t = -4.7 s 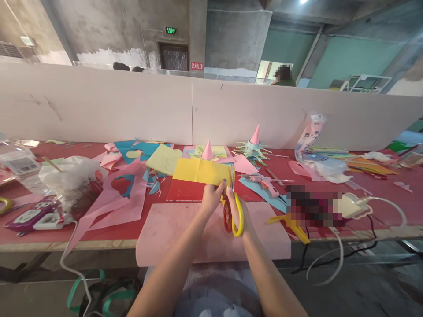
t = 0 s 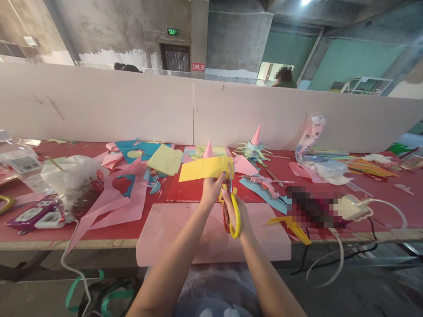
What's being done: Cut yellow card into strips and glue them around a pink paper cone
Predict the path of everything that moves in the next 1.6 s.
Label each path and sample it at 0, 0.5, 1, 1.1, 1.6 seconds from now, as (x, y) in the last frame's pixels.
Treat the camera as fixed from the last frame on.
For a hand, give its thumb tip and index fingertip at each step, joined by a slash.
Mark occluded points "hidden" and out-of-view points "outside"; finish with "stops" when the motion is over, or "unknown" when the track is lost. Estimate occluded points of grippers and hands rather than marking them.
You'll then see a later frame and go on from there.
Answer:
yellow card sheet: (204, 168) (208, 172) (208, 172) (208, 171) (213, 174)
left hand: (224, 172)/(225, 176) (230, 179)/(230, 178) (230, 180)/(229, 178) (230, 180)/(229, 179) (232, 185)/(229, 190)

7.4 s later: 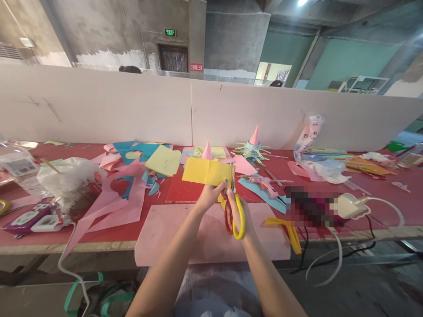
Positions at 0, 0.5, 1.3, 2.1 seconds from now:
yellow card sheet: (208, 173) (203, 169) (194, 164) (205, 165)
left hand: (226, 180)/(226, 183) (222, 174)/(219, 185) (212, 163)/(213, 173) (221, 168)/(219, 182)

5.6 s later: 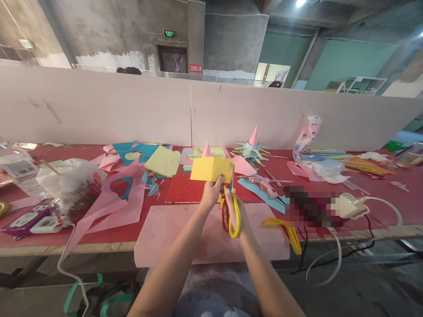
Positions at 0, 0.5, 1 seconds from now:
yellow card sheet: (211, 169) (215, 172) (195, 159)
left hand: (225, 176)/(221, 185) (228, 178)/(223, 189) (211, 162)/(212, 167)

